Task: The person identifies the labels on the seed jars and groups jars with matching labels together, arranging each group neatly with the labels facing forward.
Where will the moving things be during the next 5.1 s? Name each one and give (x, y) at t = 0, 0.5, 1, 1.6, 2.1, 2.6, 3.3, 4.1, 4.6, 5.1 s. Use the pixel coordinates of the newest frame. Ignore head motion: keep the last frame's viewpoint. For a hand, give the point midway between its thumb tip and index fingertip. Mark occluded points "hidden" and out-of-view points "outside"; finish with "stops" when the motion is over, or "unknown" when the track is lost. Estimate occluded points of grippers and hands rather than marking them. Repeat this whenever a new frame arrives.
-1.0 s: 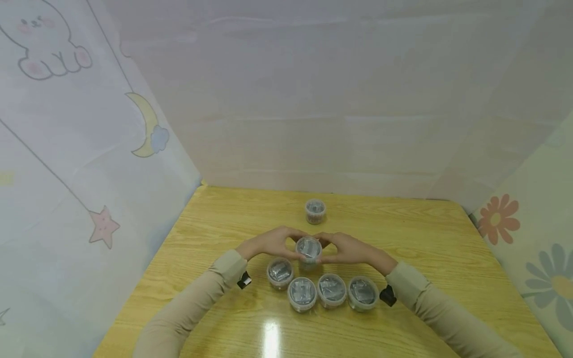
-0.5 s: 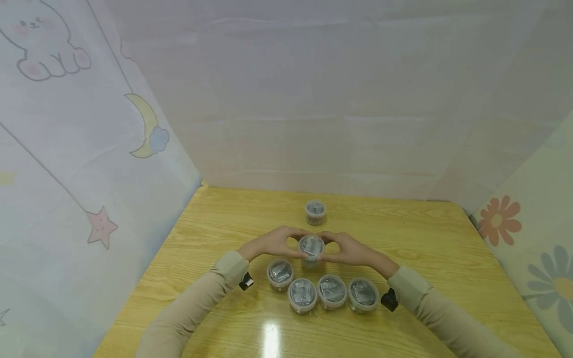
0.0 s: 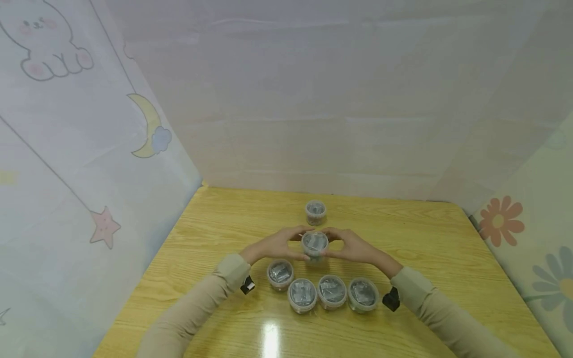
seed jar with green label: (314, 245) (316, 243) (317, 241) (320, 237) (322, 232) (322, 231) (321, 227) stops
left hand: (318, 244) (320, 240) (320, 237) (322, 235) (322, 232) (321, 230) (321, 225) (321, 225) (322, 223) (322, 219)
right hand: (325, 245) (327, 242) (328, 239) (331, 235) (334, 229) stops

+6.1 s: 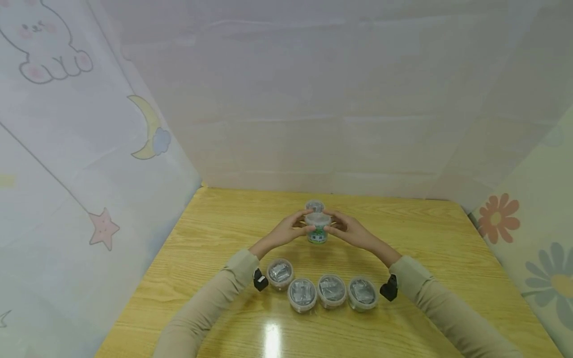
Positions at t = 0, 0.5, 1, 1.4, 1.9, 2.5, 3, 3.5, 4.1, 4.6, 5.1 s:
left hand: (320, 219) (319, 223) (319, 227) (318, 227) (318, 228) (318, 228) (318, 230) (318, 229) (315, 228) (308, 229) (305, 232)
right hand: (330, 221) (329, 224) (328, 228) (327, 228) (326, 228) (325, 228) (327, 231) (327, 232) (327, 233) (327, 232) (321, 236)

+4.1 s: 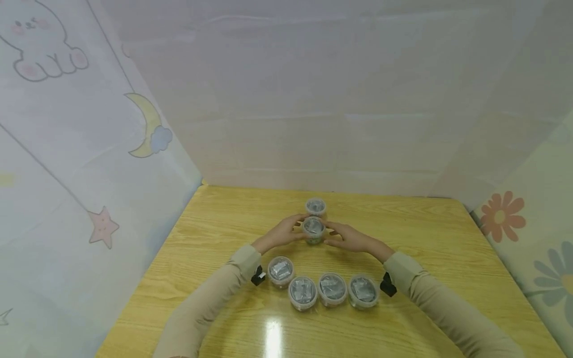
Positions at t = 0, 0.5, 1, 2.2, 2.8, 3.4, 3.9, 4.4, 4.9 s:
left hand: (316, 226) (309, 227) (307, 231) (301, 246) (298, 251) (294, 256) (290, 262) (287, 265) (285, 270)
right hand: (328, 232) (328, 231) (322, 235) (309, 249) (306, 251) (304, 258) (302, 265) (300, 270) (297, 274)

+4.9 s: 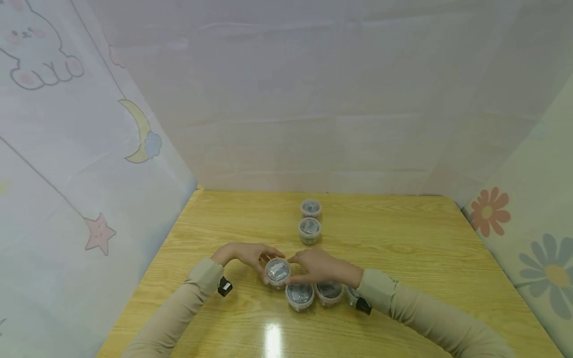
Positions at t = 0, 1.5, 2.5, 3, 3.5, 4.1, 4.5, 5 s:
seed jar with red label: (278, 272) (280, 269) (287, 258) (290, 255) (294, 252) (300, 248) (305, 244) (307, 240)
left hand: (282, 270) (285, 270) (292, 260) (295, 256) (299, 253) (305, 249) (309, 242) (312, 238)
right hand: (293, 274) (291, 271) (296, 261) (299, 260) (303, 255) (310, 249) (314, 245) (317, 242)

